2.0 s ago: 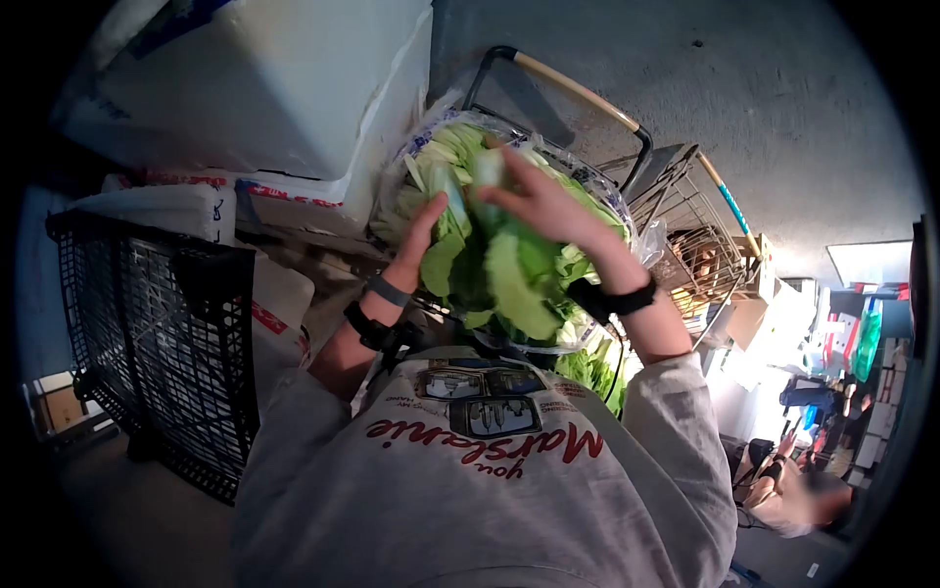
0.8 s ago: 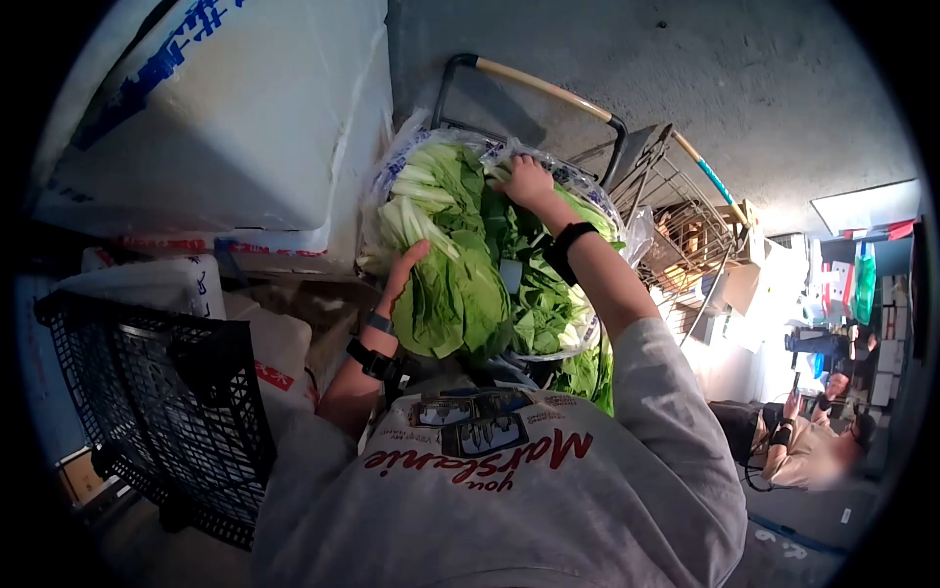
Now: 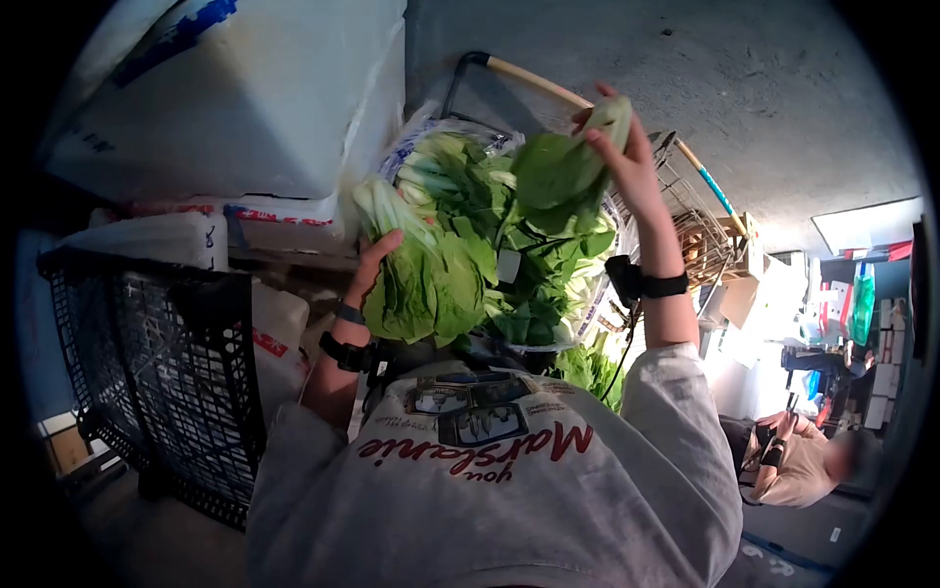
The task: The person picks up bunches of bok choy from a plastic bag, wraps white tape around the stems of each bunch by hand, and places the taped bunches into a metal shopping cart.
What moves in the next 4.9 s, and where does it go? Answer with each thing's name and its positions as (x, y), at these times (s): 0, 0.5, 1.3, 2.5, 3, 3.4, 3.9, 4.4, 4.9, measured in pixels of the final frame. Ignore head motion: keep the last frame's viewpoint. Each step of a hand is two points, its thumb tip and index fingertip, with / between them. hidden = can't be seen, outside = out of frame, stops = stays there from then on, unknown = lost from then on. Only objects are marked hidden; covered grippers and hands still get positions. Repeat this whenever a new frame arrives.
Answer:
bunch of bok choy: (419, 265) (440, 296) (416, 283) (430, 292) (479, 308) (496, 334) (510, 359) (538, 398) (543, 385)
left hand: (399, 228)/(406, 195) (434, 267)/(431, 239) (382, 264)/(393, 252) (408, 262)/(418, 251) (465, 273)/(482, 270) (463, 290)/(486, 278) (471, 348)/(488, 328) (521, 394)/(504, 356) (516, 347)/(521, 323)
right hand: (577, 134)/(586, 89) (456, 221)/(463, 197) (408, 185)/(416, 162) (444, 257)/(460, 206) (539, 271)/(540, 247) (601, 270)/(609, 256) (685, 275)/(681, 260) (566, 360)/(563, 349) (546, 377)/(541, 322)

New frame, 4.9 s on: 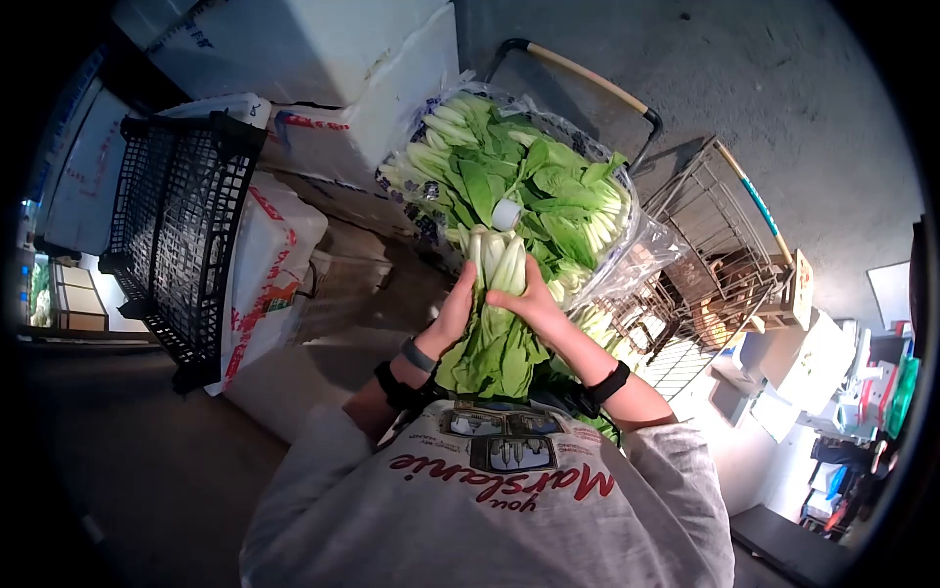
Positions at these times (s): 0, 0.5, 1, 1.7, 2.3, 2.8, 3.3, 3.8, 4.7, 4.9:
bunch of bok choy: (495, 312) (482, 258) (450, 219) (426, 201) (392, 197) (397, 232) (485, 327) (473, 345) (468, 335) (471, 343)
roll of white tape: (505, 215) (505, 215) (505, 215) (507, 216) (508, 217) (554, 210) (541, 293) (574, 310) (547, 326) (503, 323)
left hand: (470, 255)/(490, 244) (499, 242)/(478, 204) (442, 203)/(458, 195) (419, 179)/(445, 176) (361, 178)/(390, 169) (363, 217)/(400, 205) (456, 321)/(480, 287) (446, 337)/(474, 308) (456, 296)/(482, 291) (456, 293)/(485, 289)
right hand: (488, 285)/(508, 243) (497, 195)/(505, 197) (473, 182)/(469, 179) (450, 161)/(441, 145) (506, 218)/(507, 186) (574, 189)/(546, 173) (552, 293)/(533, 246) (609, 304)/(555, 271) (591, 315)/(516, 281) (524, 317)/(483, 275)

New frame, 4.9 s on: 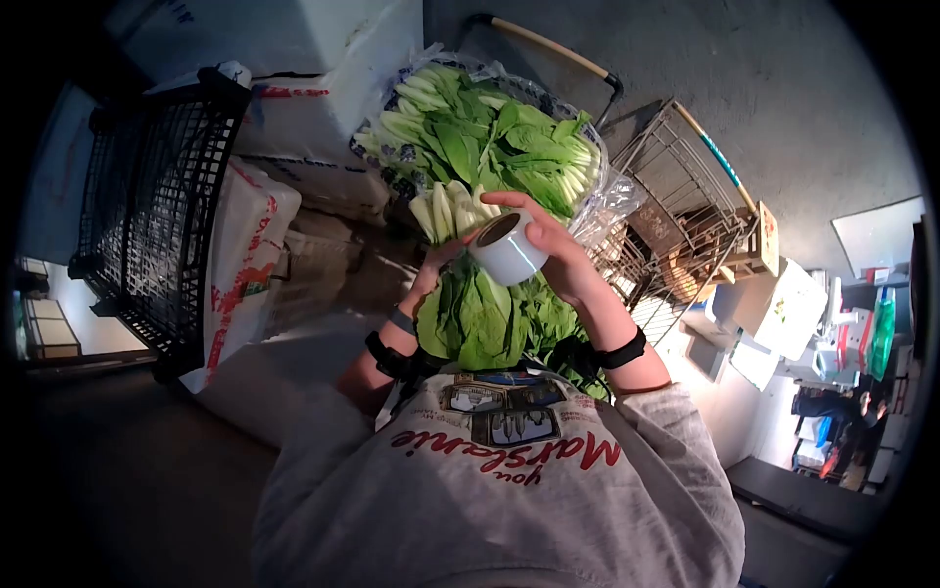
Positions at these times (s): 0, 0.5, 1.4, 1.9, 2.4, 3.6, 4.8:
bunch of bok choy: (470, 282) (482, 272) (475, 201) (479, 197) (477, 177) hidden (474, 207)
roll of white tape: (507, 247) (521, 222) (520, 156) (504, 134) (491, 124) (466, 108) (536, 160)
left hand: (452, 232)/(479, 229) (469, 220)/(492, 217) (495, 153)/(500, 153) (477, 158)/(493, 170) (472, 136)/(498, 152) unknown
right hand: (541, 216)/(488, 197) (539, 195)/(505, 190) (538, 146)/(526, 151) (488, 137)/(519, 116) (474, 132)/(508, 103) (477, 105)/(482, 95) (527, 154)/(507, 146)

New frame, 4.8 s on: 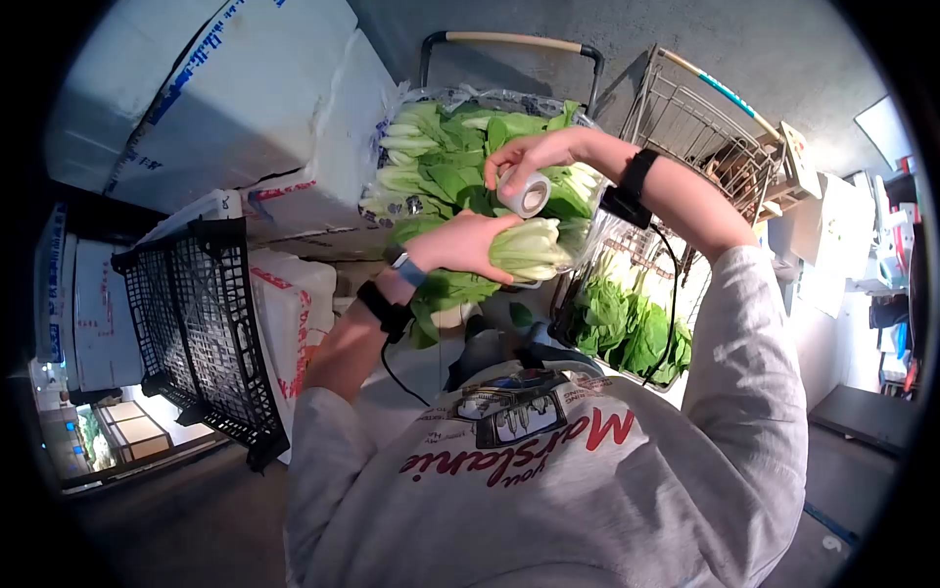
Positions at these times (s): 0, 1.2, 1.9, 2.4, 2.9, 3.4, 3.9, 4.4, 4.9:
bunch of bok choy: (477, 262) (496, 228) (499, 225) (467, 209) (437, 193) (457, 247) (484, 239) (481, 248) (489, 221)
roll of white tape: (524, 191) hidden (532, 254) (516, 239) (511, 223) (519, 202) (525, 187) (525, 195) (512, 278)
left hand: (512, 276)/(528, 221) (509, 230)/(510, 199) (508, 234)/(507, 198) (479, 213)/(476, 167) (439, 200)/(443, 150) (451, 263)/(489, 201) (492, 254)/(502, 227) (488, 273)/(499, 221) (498, 231)/(494, 185)
right hand: (512, 191)/(493, 185) (516, 256)/(510, 240) (520, 264)/(548, 235) (501, 257)/(529, 224) (530, 255)/(519, 213) (524, 254)/(521, 247) (536, 174)/(516, 185) (531, 189)/(514, 191) (517, 307)/(513, 289)

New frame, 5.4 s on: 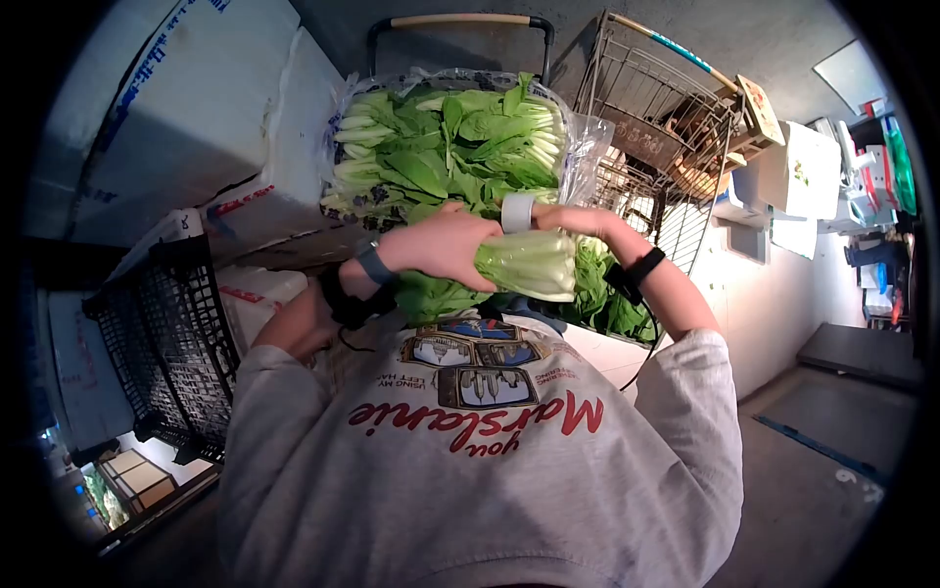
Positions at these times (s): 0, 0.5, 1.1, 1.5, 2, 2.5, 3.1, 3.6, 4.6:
bunch of bok choy: (482, 269) (477, 233) (486, 210) (486, 240) (473, 241) (460, 216) (493, 235) (504, 254) (426, 282)
roll of white tape: (517, 213) (527, 184) (553, 236) (540, 255) (493, 141) (526, 223) (556, 209) (582, 231) (443, 225)
left hand: (490, 288)/(497, 239) (504, 235)/(484, 198) (506, 203)/(498, 177) (504, 235)/(511, 197) (482, 242)/(477, 206) (476, 202)/(470, 166) (488, 199)/(509, 192) (514, 257)/(520, 209) (355, 280)/(401, 221)
right hand: (526, 224)/(509, 219) (526, 212)/(519, 190) (558, 266)/(548, 240) (561, 263)/(540, 242) (500, 152)/(484, 157) (535, 254)/(523, 230) (570, 240)/(554, 206) (604, 253)/(569, 230) (456, 245)/(441, 229)

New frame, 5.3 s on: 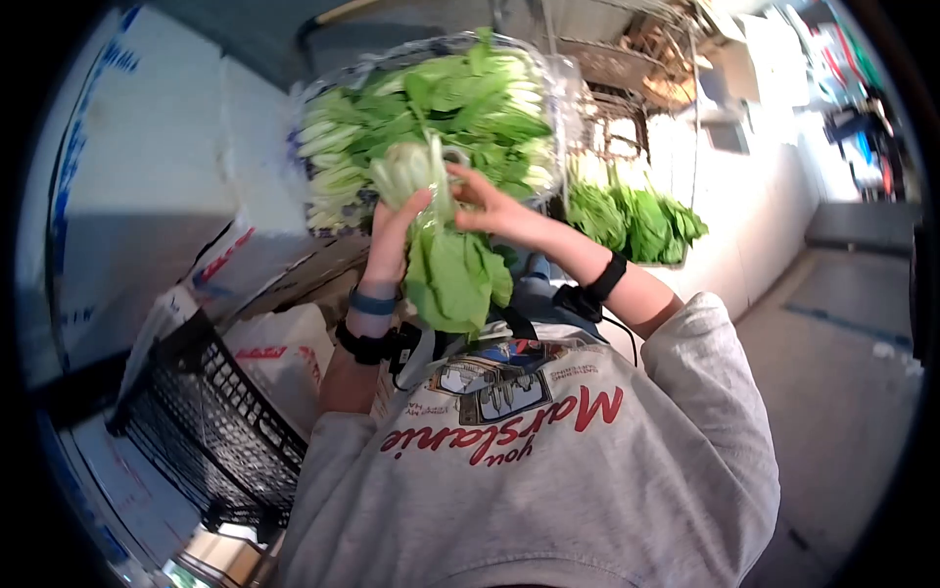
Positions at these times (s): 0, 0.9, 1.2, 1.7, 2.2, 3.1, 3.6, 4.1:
bunch of bok choy: (438, 235) (593, 208) (600, 202) (637, 188) stops
metal shopping cart with teal-marked handle: (620, 118) (620, 118) (620, 118) (616, 122) (613, 109) (601, 90) (601, 76) (601, 76)
left hand: (419, 191)/(422, 174) (604, 193)/(588, 180) (600, 184)/(587, 174) (561, 199)/(552, 199) (578, 206)/(570, 203) (579, 238)/(565, 236) (548, 480)/(525, 474) (366, 187)/(358, 184)
right hand: (442, 209)/(441, 159) (606, 186)/(630, 165) (624, 186)/(624, 167) (678, 174)/(679, 175) (687, 145)/(688, 147) (678, 119)/(683, 101) (692, 112)/(663, 90) (475, 77)/(457, 67)

